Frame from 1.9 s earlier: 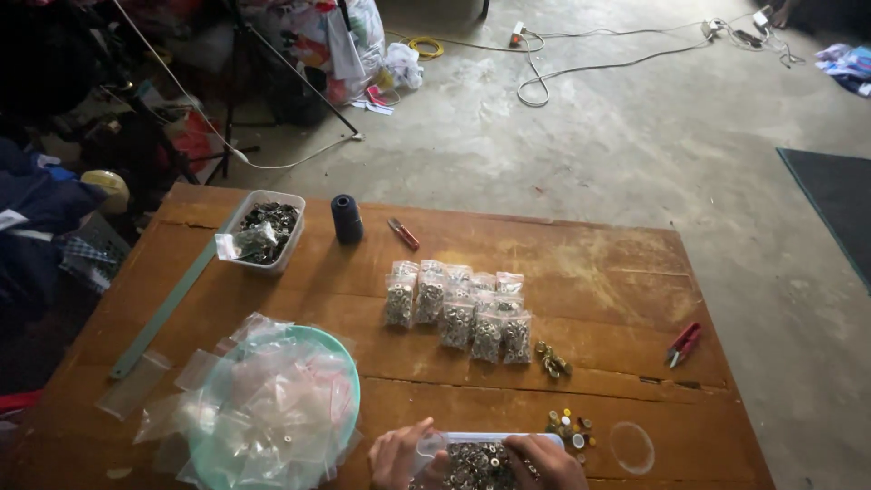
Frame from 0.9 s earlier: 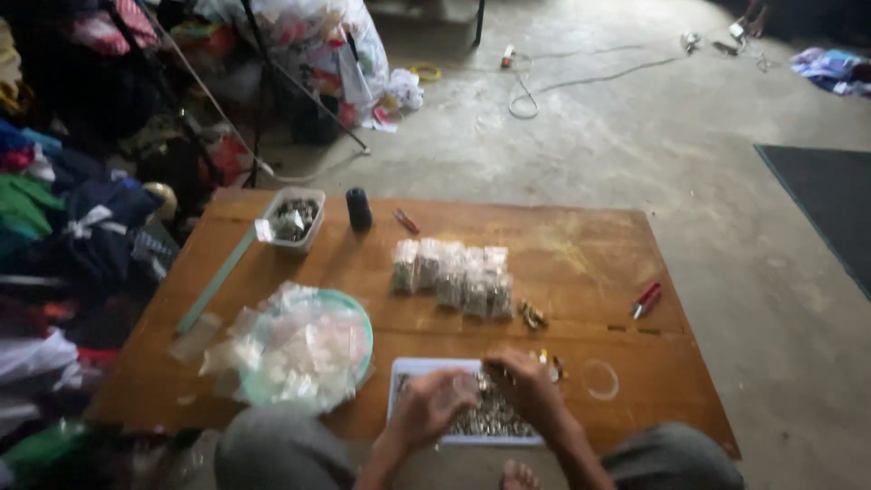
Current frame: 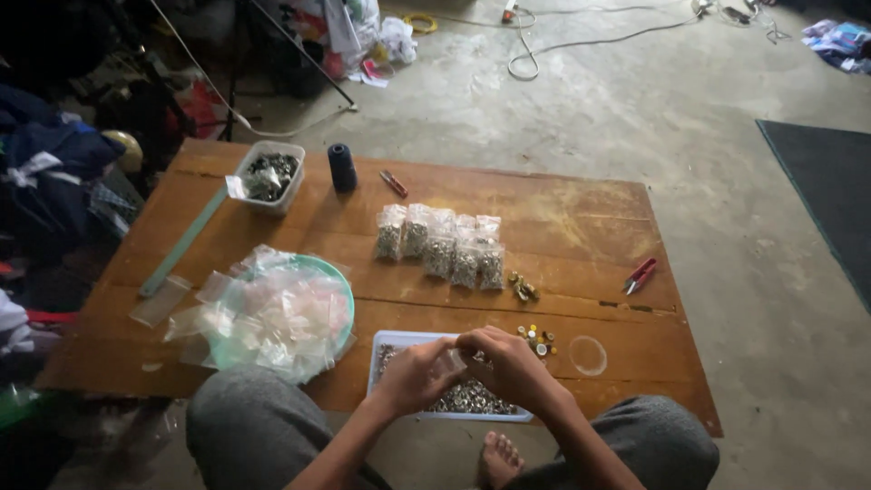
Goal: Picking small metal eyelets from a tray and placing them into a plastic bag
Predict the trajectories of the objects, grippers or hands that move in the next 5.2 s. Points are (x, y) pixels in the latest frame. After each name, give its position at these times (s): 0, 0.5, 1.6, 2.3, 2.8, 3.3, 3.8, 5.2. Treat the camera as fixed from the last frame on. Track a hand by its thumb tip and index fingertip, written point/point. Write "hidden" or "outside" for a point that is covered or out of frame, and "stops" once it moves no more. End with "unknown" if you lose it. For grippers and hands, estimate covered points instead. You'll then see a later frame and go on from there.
small clear plastic zip bag: (450, 362) (453, 372) (448, 362) (454, 368) (453, 367) (452, 376) (457, 379) (455, 367)
left hand: (468, 376)/(463, 347) (466, 387)/(463, 365) (467, 381)/(450, 346) (467, 389)/(459, 359) (468, 387)/(458, 352) (467, 395)/(457, 361) (470, 396)/(464, 365) (467, 381)/(457, 354)
right hand: (462, 360)/(461, 349) (464, 375)/(467, 367) (460, 386)/(452, 370) (464, 368)/(468, 360) (461, 391)/(471, 382) (485, 377)/(479, 375) (469, 369)/(474, 363) (476, 378)/(464, 368)

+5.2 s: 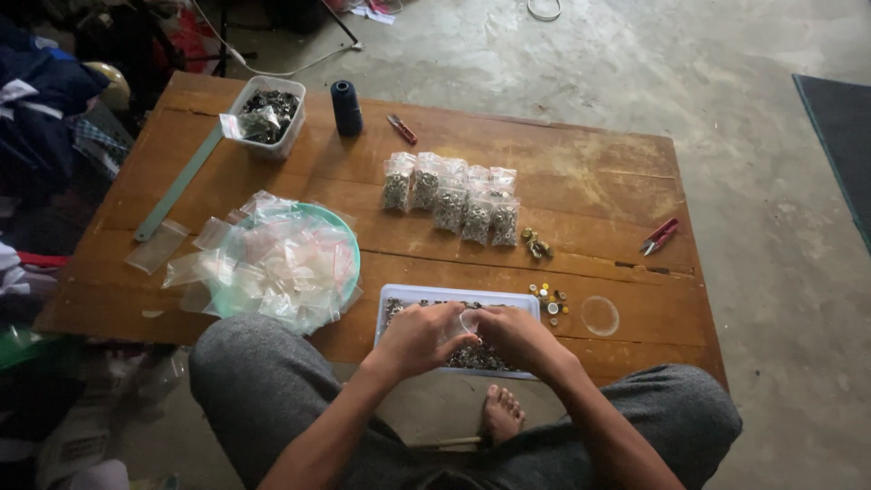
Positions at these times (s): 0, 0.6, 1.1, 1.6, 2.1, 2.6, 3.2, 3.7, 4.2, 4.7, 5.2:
right hand: (482, 336)/(471, 325) (477, 331)/(477, 315) (467, 350)/(473, 333) (486, 328)/(480, 324) (480, 314)/(466, 289) (491, 303)/(474, 284) (471, 348)/(466, 333) (490, 330)/(488, 323) (486, 315)/(476, 306) (479, 314)/(471, 302) (471, 344)/(473, 339)

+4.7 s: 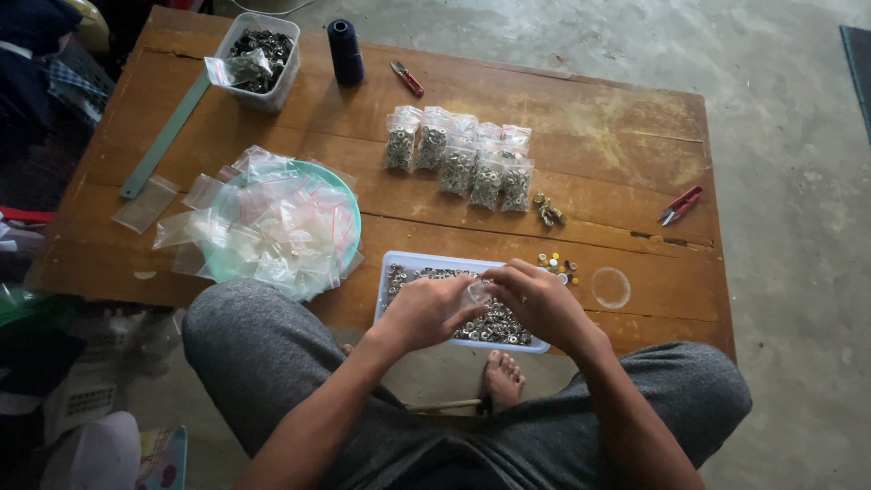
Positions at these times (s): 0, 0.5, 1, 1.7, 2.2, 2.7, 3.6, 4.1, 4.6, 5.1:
small clear plastic zip bag: (474, 294) (470, 298) (473, 298) (473, 297) (471, 295) (471, 301) (470, 301) (453, 280) (452, 279) (468, 299)
left hand: (484, 310)/(475, 287) (482, 312)/(474, 286) (483, 314)/(474, 287) (481, 317)/(473, 285) (478, 311)/(470, 284) (479, 316)/(471, 294) (480, 318)/(472, 295) (468, 294)/(455, 270) (468, 290)/(452, 272) (478, 315)/(468, 292)
right hand: (488, 287)/(481, 275) (477, 316)/(480, 310) (497, 303)/(491, 299) (493, 291)/(482, 279) (495, 284)/(489, 276) (494, 314)/(492, 303) (489, 297)/(477, 288) (463, 309)/(456, 297) (481, 327)/(480, 328) (495, 302)/(496, 296)

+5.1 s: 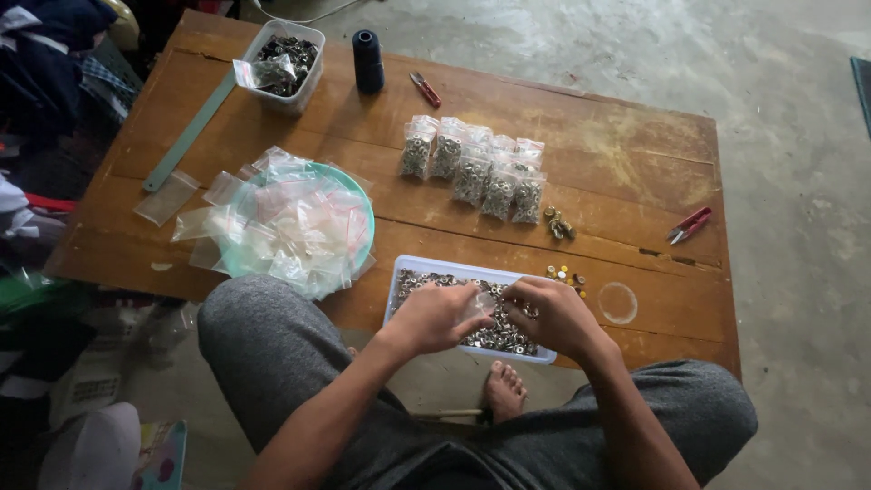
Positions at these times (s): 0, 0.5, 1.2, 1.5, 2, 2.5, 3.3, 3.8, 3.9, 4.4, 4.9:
right hand: (505, 311)/(506, 305) (503, 307)/(491, 296) (484, 324)/(492, 313) (498, 329)/(497, 329) (498, 306)/(492, 296) (512, 307)/(509, 300) (514, 313)/(494, 290) (502, 304)/(509, 305) (498, 300)/(500, 301) (492, 301)/(491, 294) (496, 299)/(495, 294)

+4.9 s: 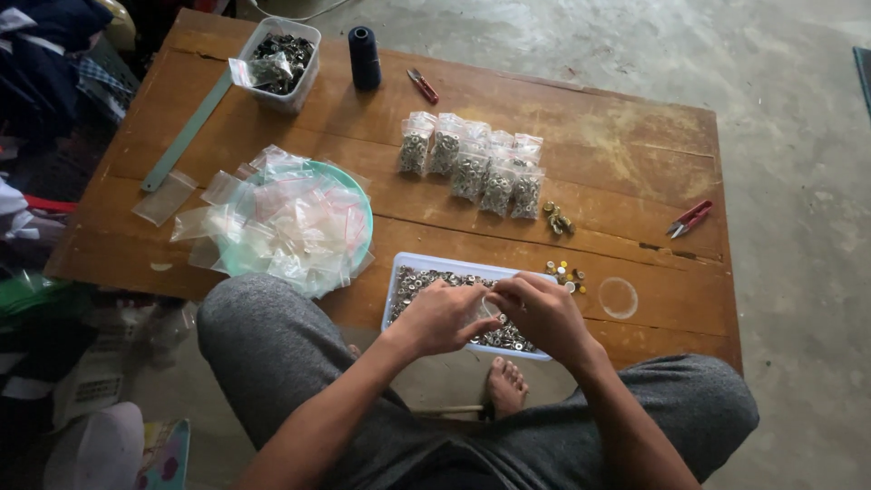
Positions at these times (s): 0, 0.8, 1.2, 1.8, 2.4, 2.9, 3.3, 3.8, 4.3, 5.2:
small clear plastic zip bag: (486, 309) (480, 306) (488, 309) (493, 298) (471, 310) (481, 306) (487, 313) (465, 286) (468, 295) (478, 305)
left hand: (500, 324)/(488, 301) (496, 322)/(487, 294) (499, 328)/(491, 298) (501, 317)/(494, 287) (479, 326)/(468, 305) (490, 319)/(483, 293) (502, 334)/(494, 302) (485, 294)/(468, 280) (483, 305)/(464, 286) (496, 315)/(481, 296)
right hand: (493, 295)/(493, 290) (493, 296)/(500, 294) (514, 299)/(513, 294) (522, 295)/(523, 291) (511, 322)/(501, 322) (513, 322)/(500, 311) (512, 304)/(512, 301) (508, 304)/(506, 304) (489, 316)/(491, 317) (495, 299)/(497, 299)

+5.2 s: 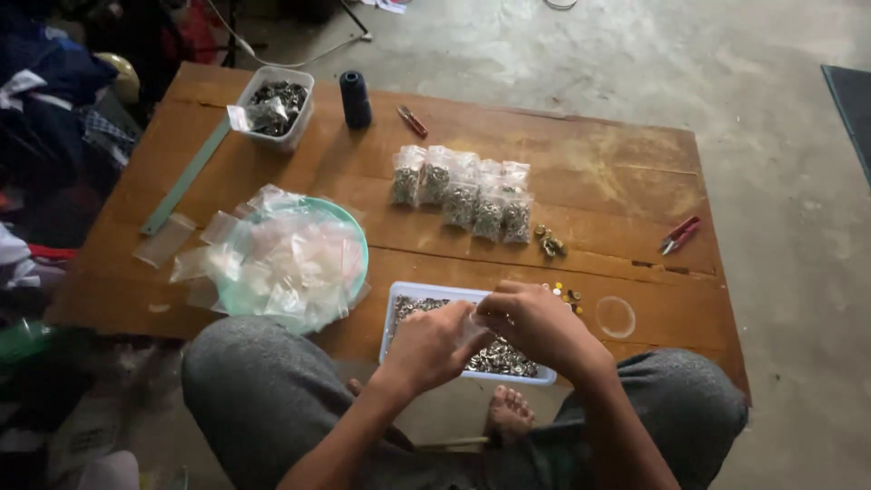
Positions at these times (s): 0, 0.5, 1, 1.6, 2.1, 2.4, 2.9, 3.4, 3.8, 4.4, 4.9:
small clear plastic zip bag: (472, 328) (474, 320) (483, 320) (444, 316) (459, 323) (463, 330) (468, 331) (469, 328) (472, 318) (470, 332) (465, 338)
left hand: (490, 337)/(474, 319) (492, 329)/(477, 300) (500, 329)/(486, 303) (465, 329)/(447, 296) (475, 341)/(469, 316) (477, 352)/(471, 324) (481, 355)/(473, 327) (482, 344)/(475, 323) (489, 337)/(481, 306) (482, 351)/(475, 315) (480, 353)/(467, 325)
right hand: (488, 321)/(490, 321) (484, 314)/(491, 304) (498, 307)/(497, 303) (501, 303)/(496, 297) (484, 333)/(490, 306) (479, 351)/(481, 321) (486, 334)/(491, 337) (486, 338)/(497, 339) (477, 333)/(479, 329) (491, 340)/(480, 324) (483, 334)/(480, 332)

